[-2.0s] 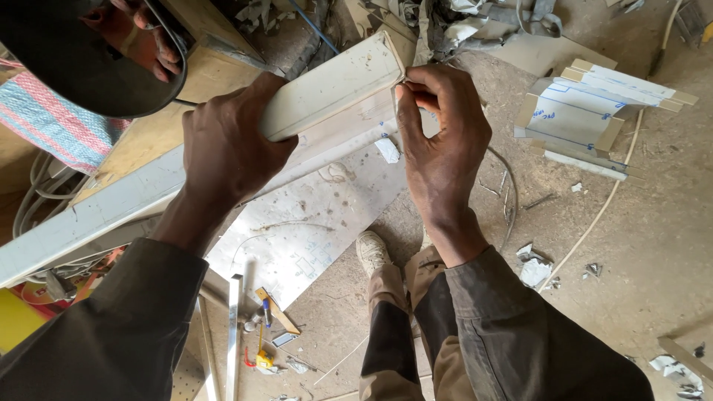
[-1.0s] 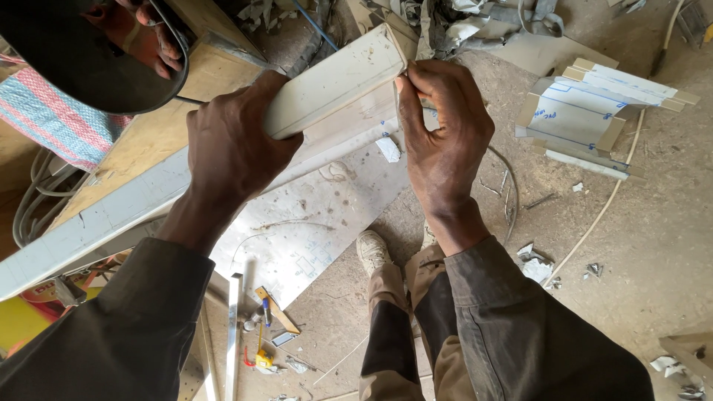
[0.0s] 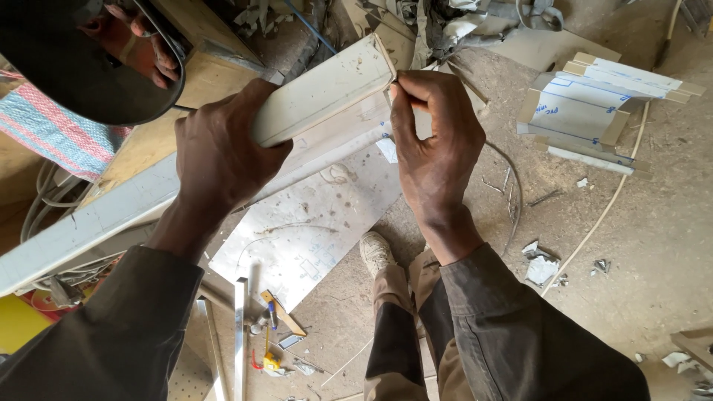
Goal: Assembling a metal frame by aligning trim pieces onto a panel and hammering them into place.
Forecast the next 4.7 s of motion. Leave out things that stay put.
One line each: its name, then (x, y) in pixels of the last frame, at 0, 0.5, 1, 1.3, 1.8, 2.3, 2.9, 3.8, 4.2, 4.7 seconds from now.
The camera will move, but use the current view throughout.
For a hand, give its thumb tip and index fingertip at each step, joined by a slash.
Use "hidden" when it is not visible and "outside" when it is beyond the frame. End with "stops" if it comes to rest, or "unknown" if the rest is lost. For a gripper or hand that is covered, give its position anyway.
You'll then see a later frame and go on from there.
metal panel with folded edges: (256, 162) (250, 162) (251, 202) (226, 229) (224, 240) (224, 234) (221, 236) (209, 227) (207, 214) (196, 208)
left hand: (273, 137)/(274, 92) (270, 153)/(272, 111) (306, 180)/(308, 156) (308, 188)/(319, 161) (324, 205)/(331, 185) (322, 218)/(336, 187) (314, 200)/(326, 178) (294, 175)/(302, 147) (286, 162)/(297, 135) (278, 145)/(278, 114)
right hand: (398, 85)/(400, 80) (424, 68)/(397, 56) (380, 87)/(377, 91) (386, 65)/(382, 68) (412, 149)/(427, 151) (417, 154)/(427, 155) (429, 143)/(426, 136) (400, 113)/(409, 87) (379, 129)/(392, 131) (373, 95)/(385, 83)

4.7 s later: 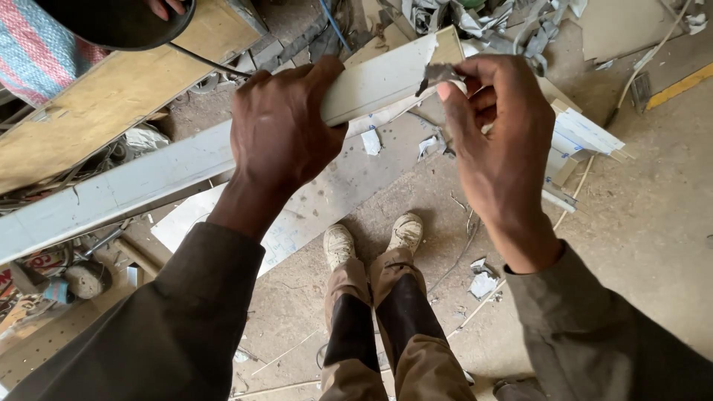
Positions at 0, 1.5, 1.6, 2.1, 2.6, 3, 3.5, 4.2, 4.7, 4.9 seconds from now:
metal panel with folded edges: (223, 156) (259, 184) (243, 186) (259, 193) (273, 174) (269, 189) (255, 203) (249, 195) stops
left hand: (323, 111)/(335, 79) (48, 220)/(62, 218) (96, 249)/(50, 229) (342, 108)/(323, 69) (309, 121)/(340, 86) (296, 125)/(310, 98) (295, 138)/(311, 108) (286, 131)/(300, 115) (287, 130)/(304, 108) (285, 129)/(304, 109)
right hand: (447, 84)/(462, 75) (329, 158)/(330, 102) (277, 168)/(269, 127) (260, 127)/(274, 97) (411, 193)/(402, 188) (384, 128)/(389, 123) (368, 141)/(370, 140) (361, 130)/(370, 127) stops

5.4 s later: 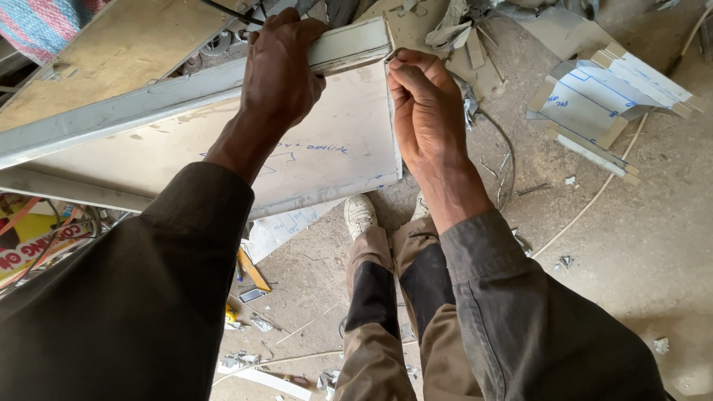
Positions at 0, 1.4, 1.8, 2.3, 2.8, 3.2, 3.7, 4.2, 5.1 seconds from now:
metal panel with folded edges: (265, 145) (278, 159) (284, 162) (283, 165) (282, 162) (266, 179) (248, 196) (245, 214) (247, 221)
left hand: (307, 77)/(326, 41) (302, 87)/(317, 70) (310, 99)/(320, 80) (305, 112)/(320, 99) (312, 134)/(331, 106) (325, 157)/(343, 129) (332, 180)/(355, 158) (333, 208)/(358, 184) (331, 205)/(352, 182)
right hand: (394, 67)/(403, 56) (403, 83)/(410, 79) (413, 93)/(419, 84) (426, 93)/(432, 92) (429, 76)/(424, 85) (428, 116)/(422, 118) (438, 115)/(433, 113) (431, 148)/(419, 159) (431, 166)/(428, 156)

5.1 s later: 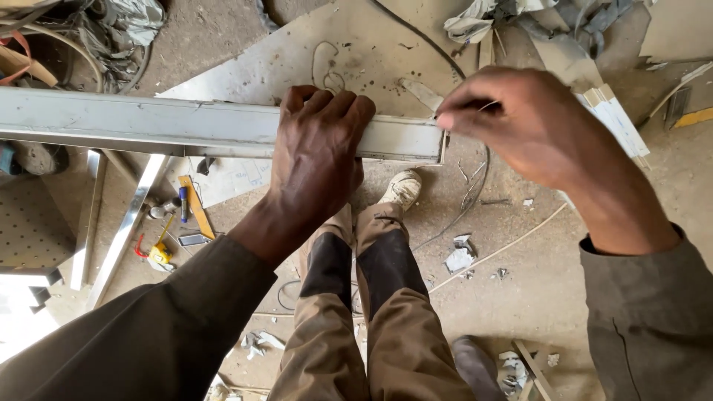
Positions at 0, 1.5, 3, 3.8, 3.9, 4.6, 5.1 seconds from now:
metal panel with folded edges: (228, 134) (211, 136) (211, 123) (209, 122) (212, 119) (211, 102) (212, 87)
strip of grey-white protective film: hidden hidden hidden hidden hidden (394, 76) (405, 57)
left hand: (326, 145)/(357, 124) (322, 134)/(353, 114) (321, 116)/(349, 100) (321, 116)/(346, 99) (323, 107)/(347, 95) (323, 80)/(353, 61) (331, 60)/(363, 38)
right hand: (448, 127)/(444, 119) (422, 78)/(418, 88) (425, 96)/(409, 75) (416, 97)/(411, 71) (424, 96)/(410, 72) (415, 116)/(416, 101) (412, 92)/(429, 46)

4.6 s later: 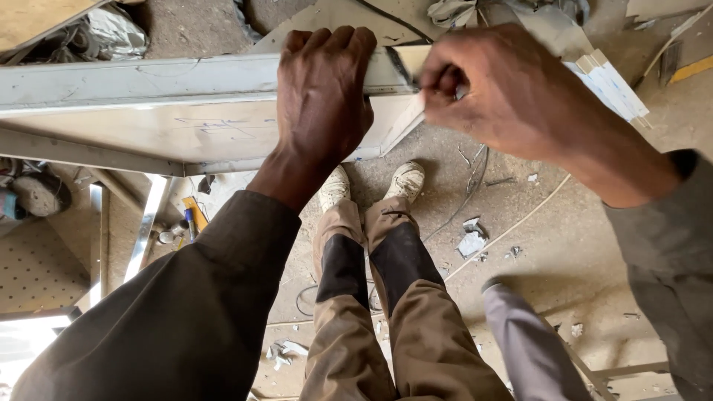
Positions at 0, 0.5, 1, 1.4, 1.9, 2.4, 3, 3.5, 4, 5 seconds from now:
metal panel with folded edges: (223, 120) (221, 105) (222, 101) (229, 94) (259, 65) (283, 51) (288, 39) (285, 47) (268, 58) (266, 66)
strip of grey-white protective film: (403, 69) (412, 48) outside outside hidden hidden hidden hidden hidden hidden
left hand: (330, 82)/(358, 60) (335, 61)/(365, 35) (360, 52)/outside (373, 32)/(371, 44) (372, 40)/(405, 18) (367, 37)/(420, 5) outside/(403, 1) (394, 1)/(399, 16) (375, 23)/(387, 32) (363, 45)/(362, 47)
right hand: (429, 106)/(428, 91) (421, 82)/(436, 34) outside outside (545, 67)/(534, 40) (472, 67)/(471, 12) (458, 72)/outside (438, 80)/(472, 16) (447, 106)/(433, 46) (438, 121)/(431, 63)

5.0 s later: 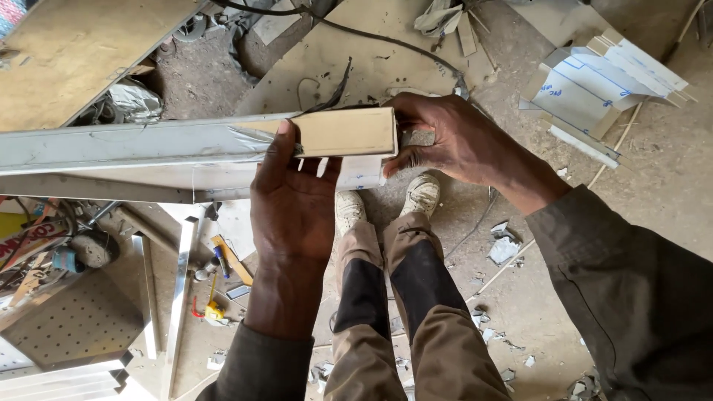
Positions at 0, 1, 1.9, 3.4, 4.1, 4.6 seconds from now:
metal panel with folded edges: (200, 167) (209, 206) (239, 243) (130, 311) (187, 251) (199, 210)
wooden-handled ball-peen hammer: (156, 237) (156, 237) (156, 237) outside outside outside
left hand: (288, 130)/(293, 127) (216, 183)/(210, 142) (178, 337)/(148, 294) (106, 293)/(54, 264) (160, 180)/(137, 194) (143, 146)/(143, 158)
right hand: (387, 178)/(371, 122) (350, 194)/(372, 117) (312, 310)/(313, 282) outside outside (447, 348)/(397, 288)

